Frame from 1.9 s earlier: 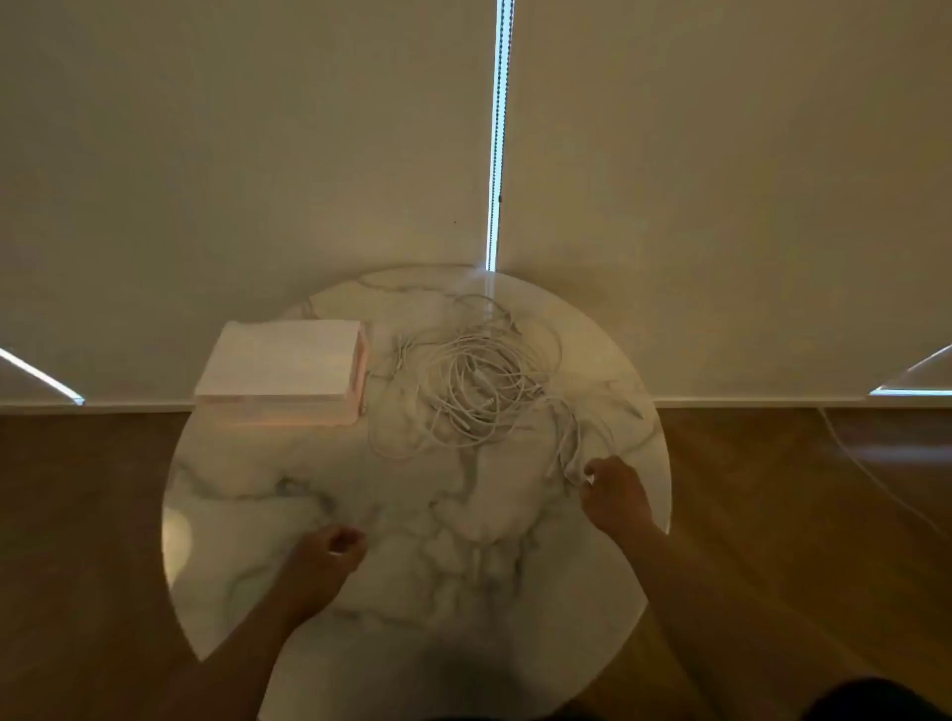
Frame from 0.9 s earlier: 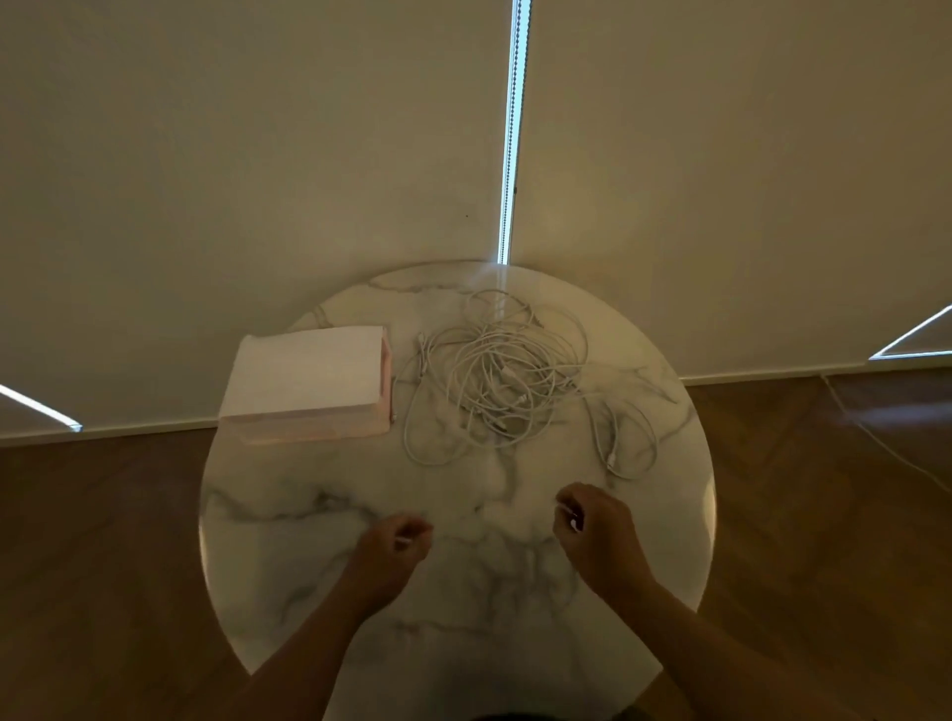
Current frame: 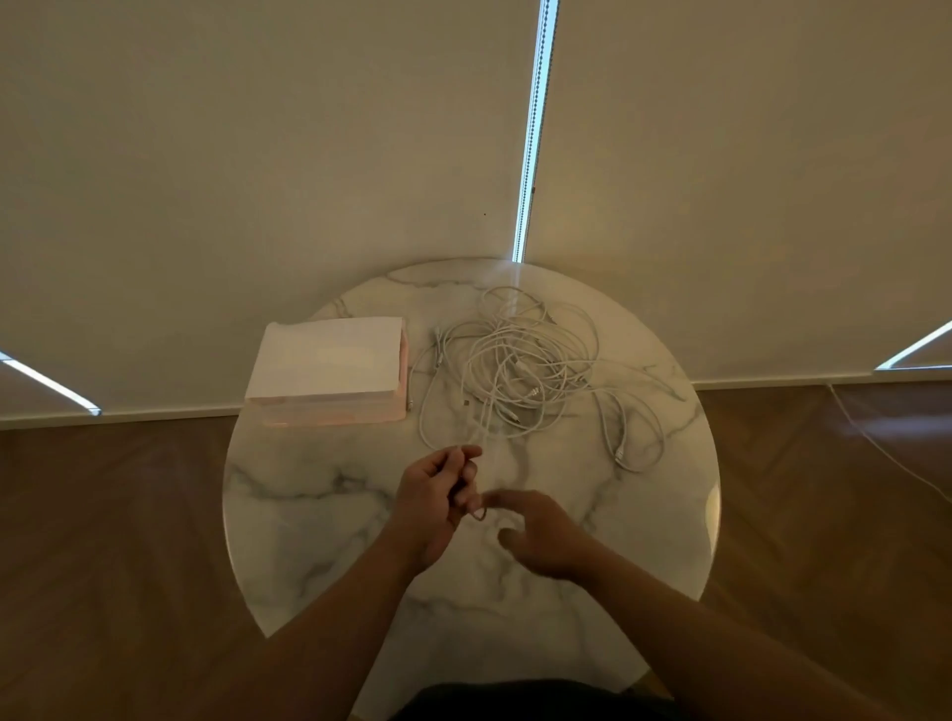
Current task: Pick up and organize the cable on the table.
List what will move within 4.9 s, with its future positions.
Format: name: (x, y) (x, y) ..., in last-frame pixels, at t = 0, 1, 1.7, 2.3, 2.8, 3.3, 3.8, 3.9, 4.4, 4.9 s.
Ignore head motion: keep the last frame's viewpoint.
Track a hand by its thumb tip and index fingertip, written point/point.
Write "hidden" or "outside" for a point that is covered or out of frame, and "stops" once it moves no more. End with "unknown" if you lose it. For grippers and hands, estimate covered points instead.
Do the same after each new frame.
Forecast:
white charging cable: (482, 498) (491, 544) (537, 480) (543, 514) (506, 465) (509, 453) (537, 453) (552, 469) (634, 492) (565, 574)
left hand: (458, 454)/(481, 458) (326, 455)/(342, 458) (318, 454)/(338, 464) (374, 465)/(391, 485) (475, 475)/(492, 499) (473, 485)/(474, 515) (463, 492)/(463, 521) (463, 494)/(463, 525) (406, 474)/(423, 494) (368, 409)/(388, 417)
right hand: (504, 534)/(476, 508) (536, 537)/(544, 545) (577, 481)/(567, 475) (554, 467)/(544, 471) (504, 461)/(500, 459) (557, 364)/(550, 356) (581, 349)/(565, 350) (583, 378)/(571, 385) (668, 532)/(666, 534) (386, 544)/(390, 568)

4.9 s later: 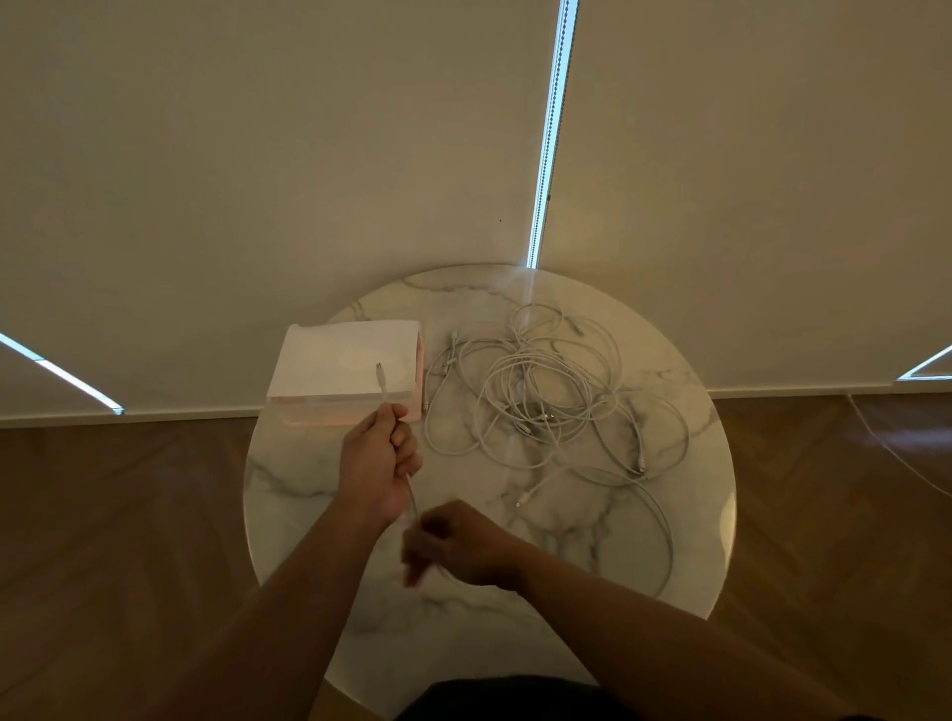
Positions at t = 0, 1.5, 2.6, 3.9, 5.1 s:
white charging cable: (580, 572) (484, 511) (513, 465) (454, 535) (527, 542)
left hand: (388, 407)/(407, 414) (338, 436)/(358, 447) (376, 435)/(398, 449) (313, 442)/(329, 443) (397, 451)/(416, 453)
right hand: (404, 538)/(407, 563) (554, 550)/(572, 582) (568, 526)/(567, 490) (521, 568)/(540, 597) (542, 464)/(535, 457)

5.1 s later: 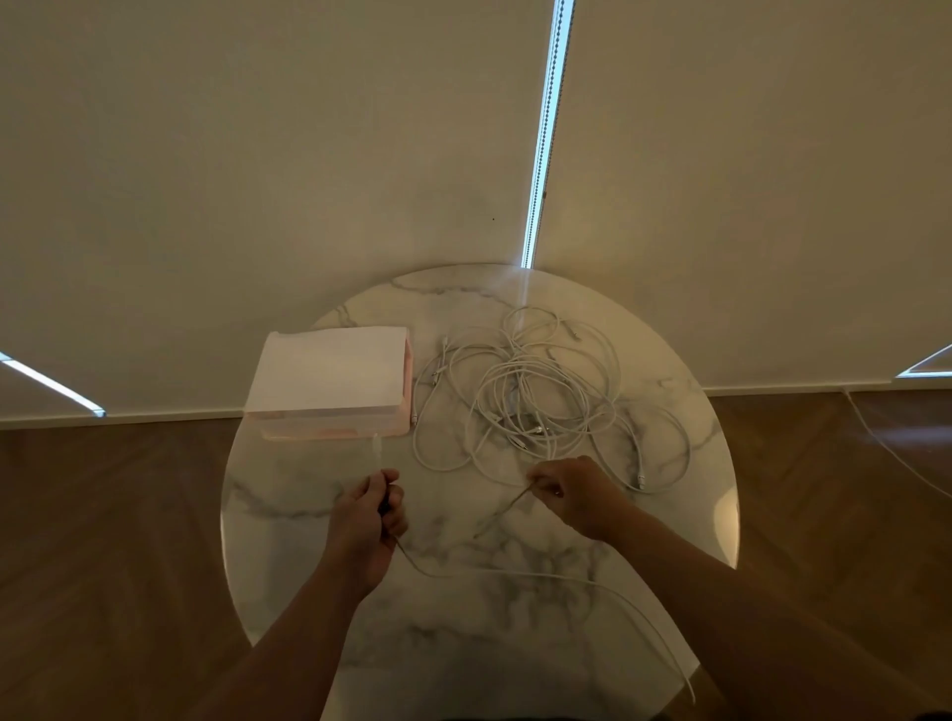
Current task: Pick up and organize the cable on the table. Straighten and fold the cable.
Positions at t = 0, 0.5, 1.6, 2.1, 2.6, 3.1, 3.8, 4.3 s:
white charging cable: (521, 575) (518, 578) (439, 565) (495, 571) (503, 588) (519, 608) (529, 613) (533, 607)
white charging cable: (535, 431) (520, 411) (509, 412) (525, 448) (513, 455) (504, 461) (526, 458) (544, 446)
left hand: (381, 476)/(401, 478) (388, 467)/(409, 468) (416, 463)/(441, 465) (375, 468)/(386, 473) (387, 482)/(401, 490) (404, 474)/(422, 492) (467, 511)/(461, 534) (464, 511)/(458, 527)
right hand: (537, 487)/(529, 479) (532, 429)/(520, 457) (439, 500)/(428, 525) (506, 508)/(499, 511) (528, 431)/(527, 437) (497, 453)/(493, 455) (534, 413)/(529, 424) (552, 349)/(532, 354)

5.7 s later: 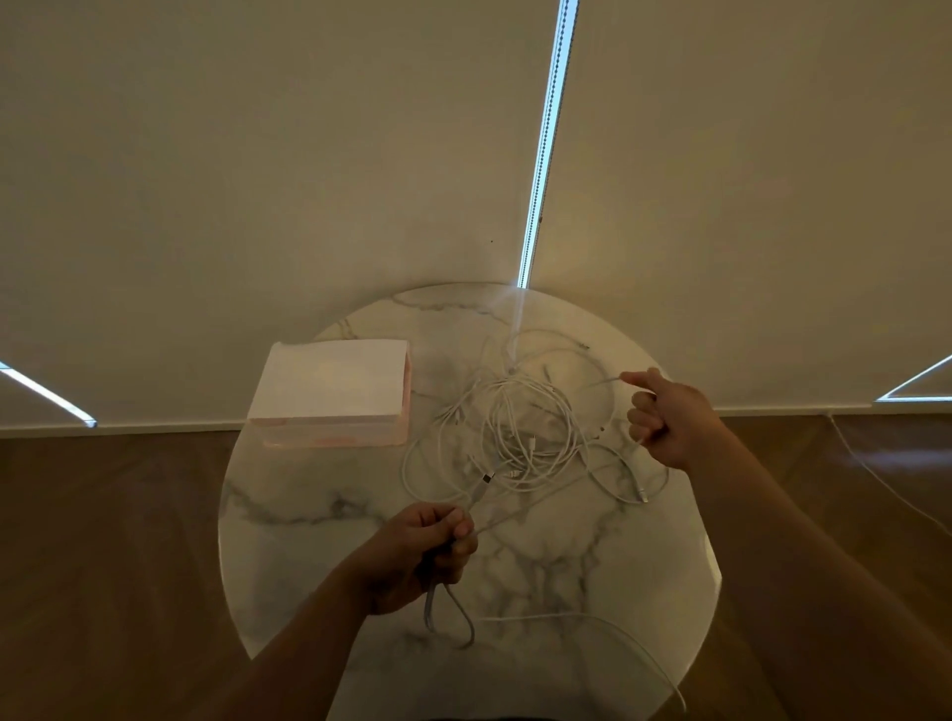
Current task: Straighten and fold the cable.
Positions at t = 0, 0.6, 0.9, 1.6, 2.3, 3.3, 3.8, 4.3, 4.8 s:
white charging cable: (535, 617) (538, 613) (534, 591) (432, 542) (493, 530) (474, 523) (468, 512) (470, 515) (456, 537)
white charging cable: (580, 479) (583, 517) (541, 503) (447, 543) (504, 535) (497, 528) (483, 509) (493, 518) (503, 484)
left hand: (467, 515)/(462, 536) (459, 507)/(464, 533) (401, 455)/(417, 467) (350, 437)/(366, 445) (373, 475)/(393, 491) (336, 457)/(359, 472) (297, 445)/(317, 451) (289, 445)/(306, 452) (304, 445)/(327, 454)
right hand: (645, 370)/(617, 376) (669, 478)/(656, 482) (590, 469)/(595, 446) (440, 556)/(470, 576) (507, 541)/(511, 568) (523, 541)/(550, 566) (522, 521)/(577, 533) (545, 534)/(596, 544) (560, 534)/(594, 547)

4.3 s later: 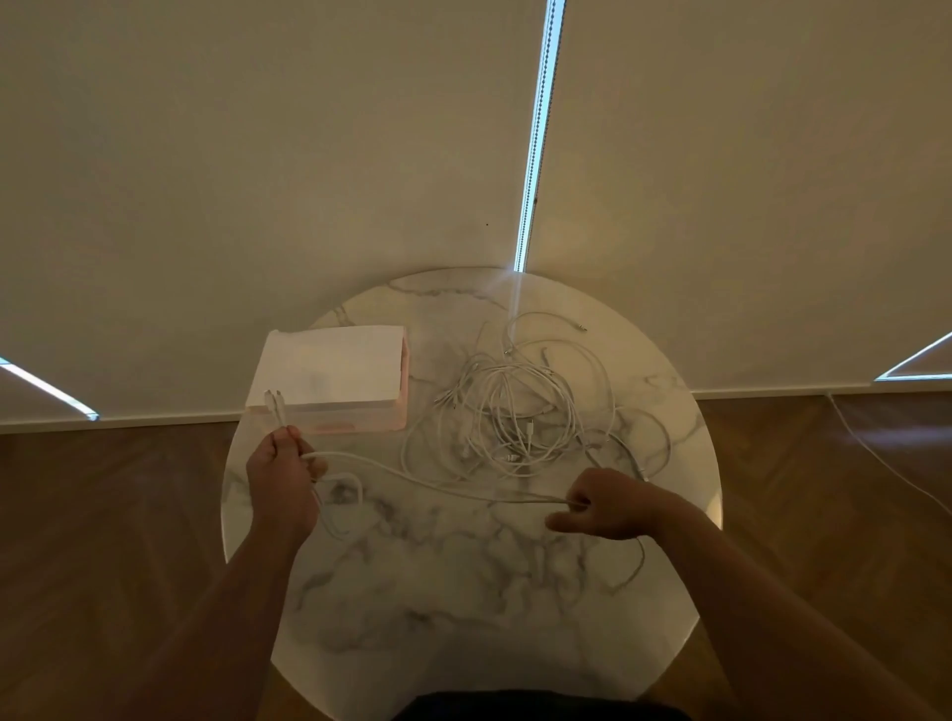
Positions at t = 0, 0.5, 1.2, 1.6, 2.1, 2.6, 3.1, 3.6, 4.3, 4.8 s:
white charging cable: (469, 495) (455, 517) (491, 539) (419, 507) (444, 521) (471, 555) (477, 545) (507, 563) (507, 568) (515, 566)
white charging cable: (491, 498) (500, 465) (483, 516) (422, 512) (456, 526) (479, 559) (492, 554) (514, 565) (520, 569) (528, 567)
left hand: (287, 430)/(304, 436) (301, 430)/(324, 439) (345, 431)/(366, 449) (394, 399)/(412, 412) (301, 429)/(310, 429) (322, 467)/(325, 462) (313, 464)/(310, 449) (348, 473)/(358, 471) (371, 484)/(381, 482) (392, 471)/(403, 471)
right hand: (542, 513)/(593, 521) (558, 512)/(591, 524) (586, 598)/(596, 533) (381, 548)/(381, 478) (499, 543)/(535, 569) (560, 591)/(581, 613) (589, 584)/(609, 598) (595, 574)/(594, 555) (484, 412)/(468, 403) (518, 427)/(524, 434)

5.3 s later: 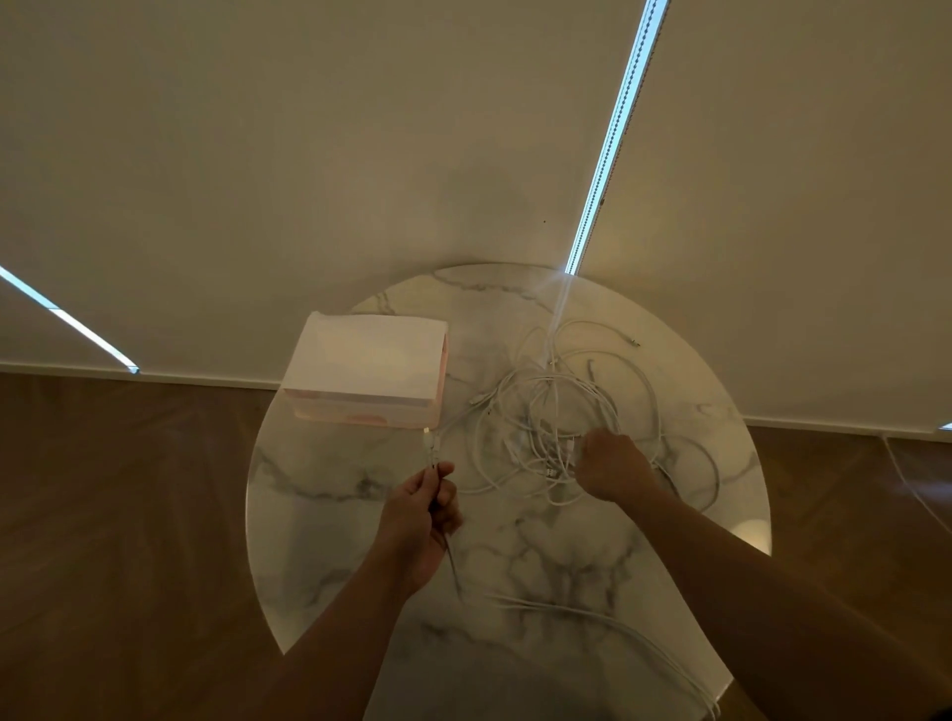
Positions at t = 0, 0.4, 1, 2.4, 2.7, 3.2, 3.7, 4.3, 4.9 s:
white charging cable: (550, 607) (556, 609) (522, 603) (541, 595) (548, 613) (562, 637) (579, 640) stops
white charging cable: (565, 611) (571, 614) (527, 607) (556, 604) (563, 621) (577, 643) (594, 645) stops
white charging cable: (558, 428) (562, 427) (558, 450) (575, 513) (594, 493) (584, 473) (583, 449) (624, 449) (647, 452)
left hand: (433, 472)/(456, 471) (435, 474)/(457, 475) (454, 466)/(484, 469) (394, 464)/(398, 459) (401, 477)/(414, 486) (444, 480)/(459, 504) (522, 472)/(534, 495) (519, 502)/(524, 526) (522, 508)/(523, 533)
right hand: (582, 456)/(584, 462) (585, 470)/(590, 483) (490, 495)/(487, 512) (580, 527)/(588, 528) (623, 465)/(618, 469) (574, 461)/(567, 466) (557, 451)/(564, 454) (631, 355)/(610, 364) (662, 345)/(634, 345)

